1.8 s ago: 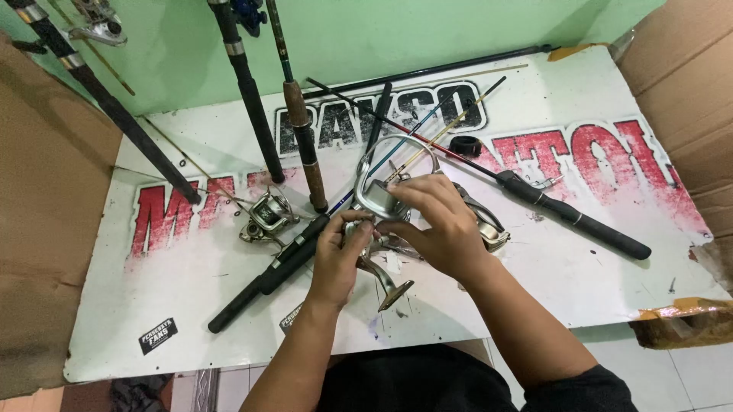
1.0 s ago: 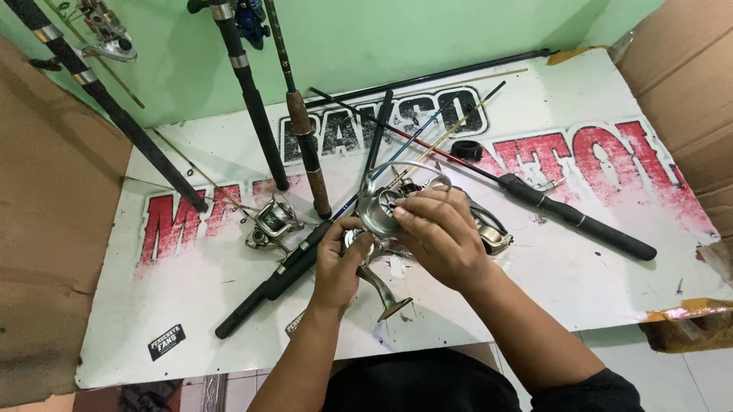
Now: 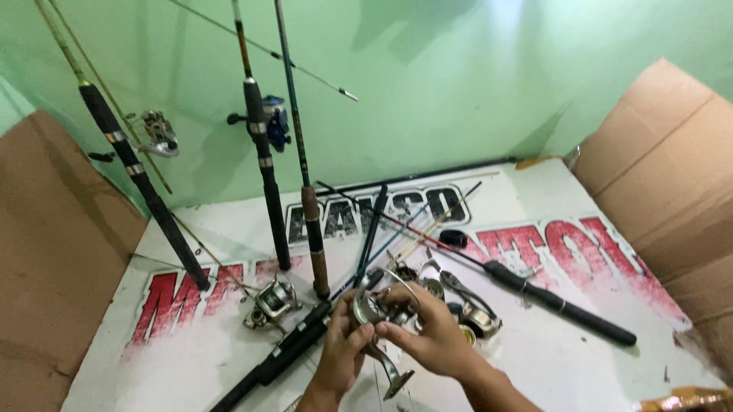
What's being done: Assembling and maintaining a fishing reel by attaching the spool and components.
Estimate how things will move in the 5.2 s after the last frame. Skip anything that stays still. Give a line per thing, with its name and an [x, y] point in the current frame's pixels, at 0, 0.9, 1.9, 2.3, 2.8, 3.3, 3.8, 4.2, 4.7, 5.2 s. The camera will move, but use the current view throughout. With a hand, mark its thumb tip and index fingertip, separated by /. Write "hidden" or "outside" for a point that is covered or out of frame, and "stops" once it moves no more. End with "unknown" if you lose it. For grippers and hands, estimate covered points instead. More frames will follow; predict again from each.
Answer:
silver reel rotor with wire bail: [376, 304] [386, 317] [389, 318] [387, 321] [385, 319] [383, 318] [384, 322] [387, 314] [381, 321] [379, 305]
left hand: [369, 327]/[366, 293] [371, 336]/[372, 310] [365, 335]/[373, 313] [376, 341]/[378, 313] [372, 334]/[378, 306] [364, 333]/[377, 308] [364, 333]/[377, 314] [368, 331]/[374, 302] [363, 336]/[374, 313] [359, 322]/[366, 302]
right hand: [379, 329]/[382, 306] [386, 340]/[384, 305] [385, 346]/[381, 306] [382, 340]/[387, 310] [398, 305]/[380, 312] [380, 341]/[371, 308] [388, 347]/[375, 313] [383, 337]/[381, 301] [384, 350]/[368, 308] [371, 335]/[373, 287]

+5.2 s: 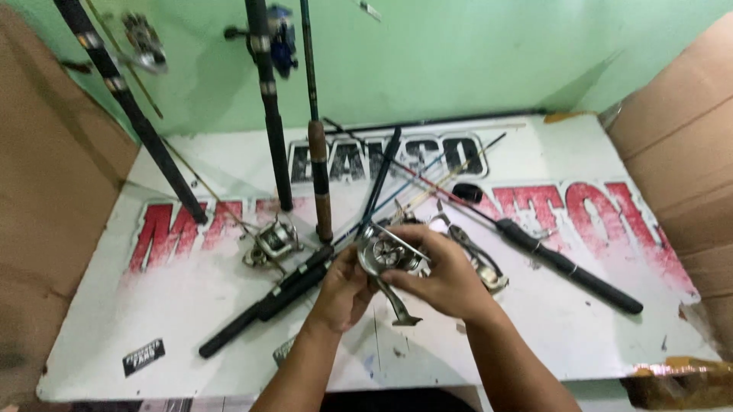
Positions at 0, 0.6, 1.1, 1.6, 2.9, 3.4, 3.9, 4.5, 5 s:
silver spinning reel body with crank handle: [372, 276] [363, 268] [355, 264] [361, 284] [356, 268] [359, 258] [355, 251] [362, 271] [350, 281]
left hand: [360, 265]/[368, 245] [368, 269]/[368, 248] [377, 276]/[357, 250] [347, 264]/[364, 254] [371, 285]/[364, 252] [377, 274]/[358, 254] [379, 263]/[357, 259] [362, 275]/[360, 248] [347, 254]/[365, 245]
right hand: [375, 283]/[379, 232] [379, 278]/[382, 241] [375, 274]/[386, 239] [380, 281]/[372, 249] [381, 281]/[379, 242] [377, 277]/[379, 242] [377, 276]/[372, 241] [394, 275]/[379, 245] [380, 276]/[368, 241]

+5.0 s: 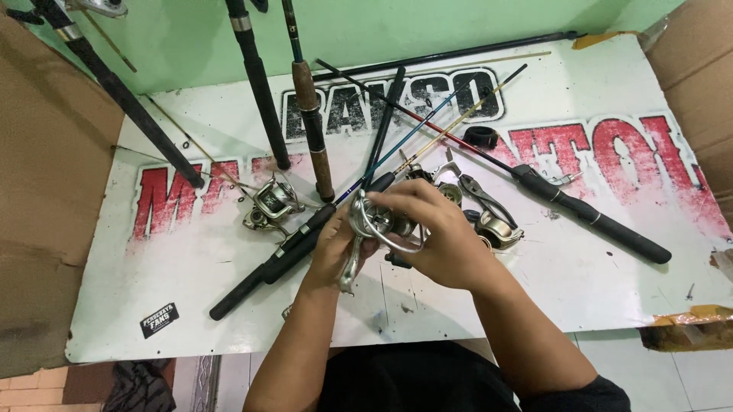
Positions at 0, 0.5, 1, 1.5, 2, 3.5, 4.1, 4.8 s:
silver spinning reel body with crank handle: [356, 238] [353, 246] [363, 248] [358, 224] [362, 210] [361, 219] stops
silver reel rotor with wire bail: [377, 217] [379, 226] [376, 223] [381, 222] [380, 224] [418, 199] [420, 196] [409, 205]
left hand: [351, 209]/[371, 198] [351, 208]/[376, 196] [348, 218]/[364, 196] [377, 238]/[368, 196] [377, 232]/[363, 207] [362, 234]/[358, 202] [366, 234]/[352, 205] [368, 236]/[351, 206]
right hand: [385, 235]/[370, 197] [373, 247]/[369, 209] [368, 240]/[365, 197] [369, 238]/[378, 196] [381, 240]/[379, 205] [409, 224]/[429, 179] [407, 218]/[424, 174] [397, 223]/[414, 180]

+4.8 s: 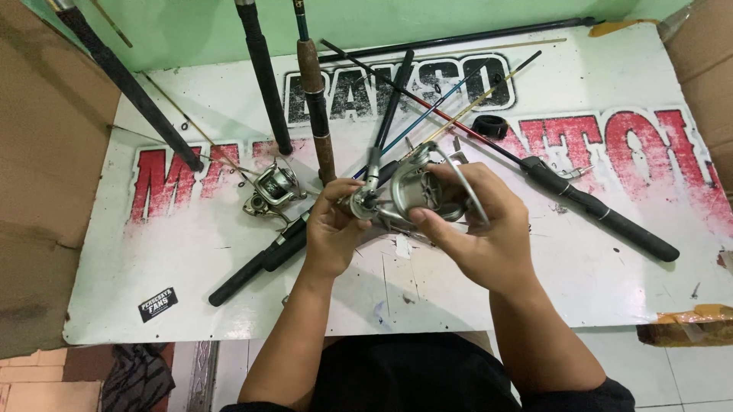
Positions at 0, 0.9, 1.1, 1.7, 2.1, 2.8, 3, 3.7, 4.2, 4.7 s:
silver spinning reel body with crank handle: [363, 204] [359, 209] [360, 211] [363, 213] [362, 213] [363, 216] [363, 216] [364, 226] [357, 235] [367, 221]
silver reel rotor with wire bail: [421, 191] [427, 187] [434, 186] [444, 184] [435, 194] [393, 218] [391, 220] [386, 219] [383, 227] [385, 212]
left hand: [374, 221]/[357, 190] [336, 210]/[359, 185] [338, 213]/[361, 186] [342, 211]/[363, 183] [342, 211]/[362, 182] [345, 207]/[365, 186] [346, 207]/[366, 185] [353, 212]/[374, 190] [353, 208]/[378, 194] [358, 211]/[367, 187]
right hand: [407, 210]/[427, 165] [419, 210]/[439, 166] [423, 208]/[443, 164] [434, 208]/[456, 165] [434, 216]/[447, 172] [396, 234]/[393, 200] [396, 237]/[390, 203] [392, 233]/[380, 203] [395, 239]/[374, 212] [380, 234]/[386, 193]

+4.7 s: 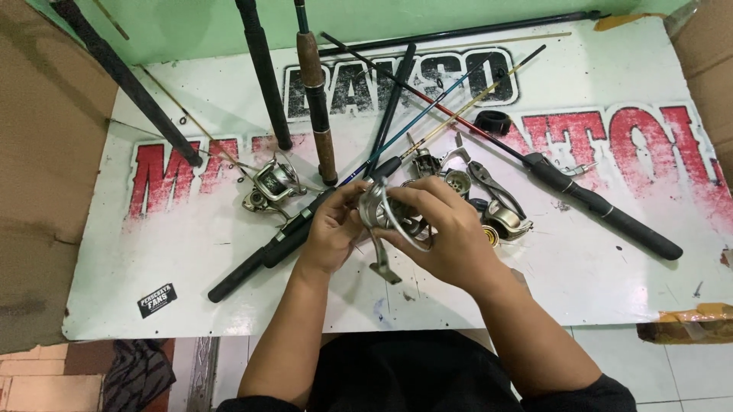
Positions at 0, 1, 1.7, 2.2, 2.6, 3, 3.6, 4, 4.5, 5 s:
silver spinning reel body with crank handle: [368, 220] [362, 208] [374, 218] [369, 215] [370, 215] [369, 205] [363, 210] [360, 218] [350, 209] [367, 214]
silver reel rotor with wire bail: [386, 211] [396, 198] [409, 188] [400, 199] [402, 203] [457, 177] [461, 182] [458, 190] [452, 193] [436, 190]
left hand: [359, 209]/[368, 185] [372, 217]/[365, 184] [383, 237]/[374, 183] [379, 208]/[378, 186] [371, 214]/[382, 192] [352, 207]/[368, 181] [350, 220]/[366, 184] [348, 233]/[364, 192] [325, 217]/[356, 187] [341, 209]/[373, 200]
right hand: [381, 233]/[388, 192] [385, 221]/[393, 180] [398, 215]/[407, 172] [391, 224]/[394, 180] [395, 230]/[395, 187] [434, 211]/[465, 158] [444, 211]/[473, 167] [444, 219]/[471, 174] [438, 224]/[462, 178] [443, 226]/[452, 168]

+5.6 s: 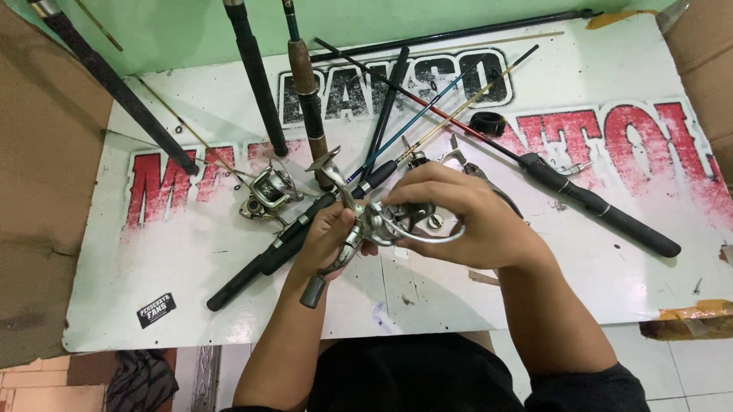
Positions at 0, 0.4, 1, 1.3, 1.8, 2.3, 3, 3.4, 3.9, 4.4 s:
silver spinning reel body with crank handle: [359, 220] [359, 220] [361, 220] [357, 212] [350, 195] [363, 202] [371, 204] [373, 206] [354, 186] [353, 182]
silver reel rotor with wire bail: [393, 221] [389, 220] [384, 202] [370, 188] [357, 173] [376, 181] [381, 182] [386, 184] [363, 159] [360, 156]
left hand: [346, 214]/[369, 212] [346, 207]/[363, 224] [363, 221]/[367, 198] [359, 210]/[360, 187] [358, 201]/[351, 182] [370, 207]/[364, 183] [368, 208]/[375, 189] [379, 217]/[377, 186] [369, 187]/[368, 167] [367, 188]/[358, 162]
right hand: [404, 248]/[387, 205] [390, 235]/[380, 202] [379, 224]/[384, 172] [396, 196]/[403, 155] [410, 198]/[422, 157] [402, 190]/[436, 120] [397, 212]/[386, 154] [392, 213]/[395, 161] [389, 199]/[389, 151] [389, 192]/[407, 132]

